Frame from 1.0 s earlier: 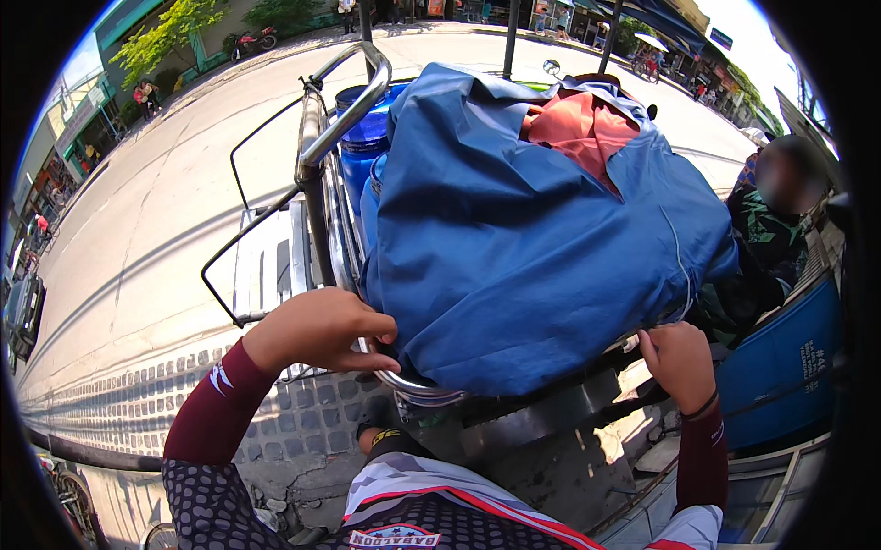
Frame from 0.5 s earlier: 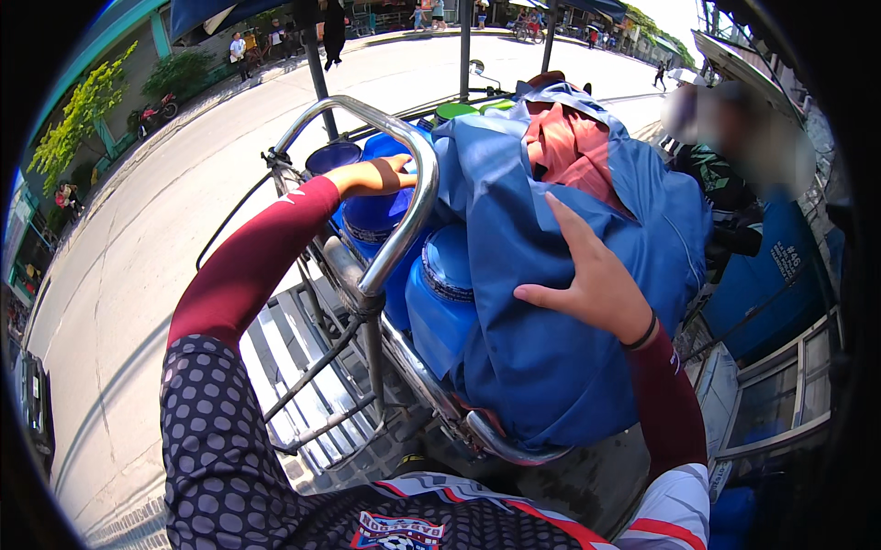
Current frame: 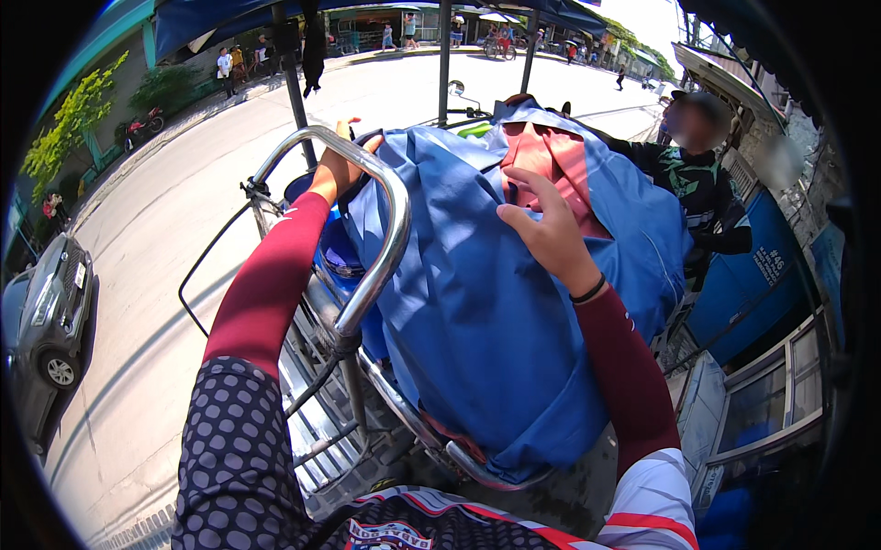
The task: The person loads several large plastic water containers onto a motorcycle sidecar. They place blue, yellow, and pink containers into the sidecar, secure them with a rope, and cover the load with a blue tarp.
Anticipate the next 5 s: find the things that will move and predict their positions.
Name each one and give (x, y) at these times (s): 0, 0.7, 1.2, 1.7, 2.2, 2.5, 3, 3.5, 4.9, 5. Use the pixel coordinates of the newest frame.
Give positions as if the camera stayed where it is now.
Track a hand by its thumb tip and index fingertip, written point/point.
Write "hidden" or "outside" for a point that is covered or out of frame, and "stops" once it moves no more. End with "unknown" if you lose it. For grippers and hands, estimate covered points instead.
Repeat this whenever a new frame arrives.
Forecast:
blue tarp: (509, 282) (492, 241) (427, 205) (448, 243) (430, 221) (431, 239) (432, 221) (409, 246) (429, 234) (461, 246)
left hand: (367, 140)/(344, 125) (202, 158)/(210, 159) (298, 154)/(308, 159) (262, 153)/(278, 175) (267, 158)/(270, 160) (261, 186)/(264, 171) (275, 200)/(281, 190) (267, 204)/(268, 208) (289, 203)/(285, 211) (289, 202)/(286, 208)
right hand: (496, 209)/(500, 170) (314, 187)/(317, 167) (285, 191)/(306, 157) (324, 178)/(335, 163) (416, 127)/(412, 114) (384, 138)/(393, 118) (288, 184)/(305, 180) (272, 217)/(283, 192) (433, 309)/(431, 260) (458, 317)/(461, 266)

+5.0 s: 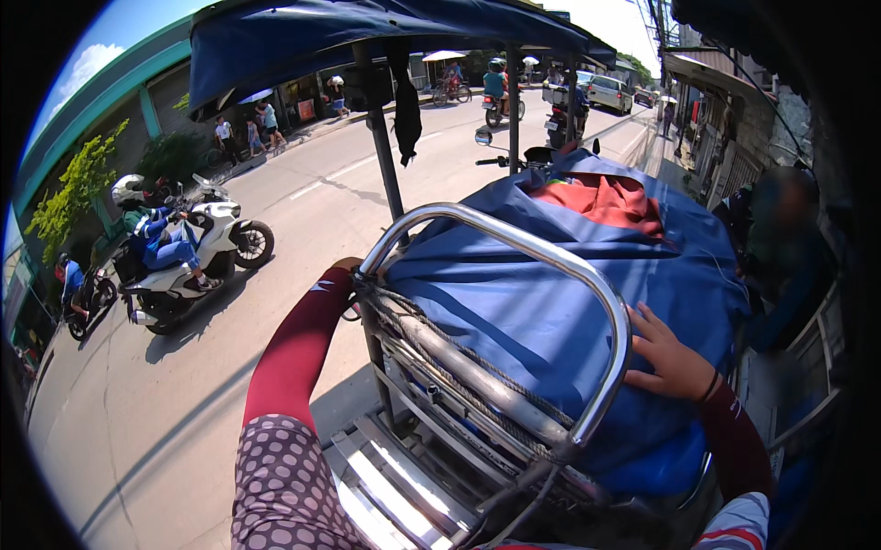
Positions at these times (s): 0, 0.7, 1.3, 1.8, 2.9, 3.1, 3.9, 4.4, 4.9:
blue tarp: (564, 302) (578, 293) (629, 313) (673, 354) (673, 343) (658, 335) (664, 341) (694, 350) (680, 321)
left hand: (373, 275)/(367, 282) (362, 280)/(373, 267) (328, 267)/(337, 252) (407, 344)/(418, 320) (632, 512)/(645, 484) (636, 502)/(646, 483) (683, 493)/(674, 496) (680, 467)/(682, 463) (731, 424)/(743, 396)
right hand: (621, 383)/(613, 335) (662, 506)/(683, 484) (674, 434)/(678, 395) (690, 477)/(703, 456) (711, 422)/(732, 393) (698, 417)/(709, 404) (717, 380)/(711, 382) (718, 389)/(721, 371) (708, 380)/(704, 375)

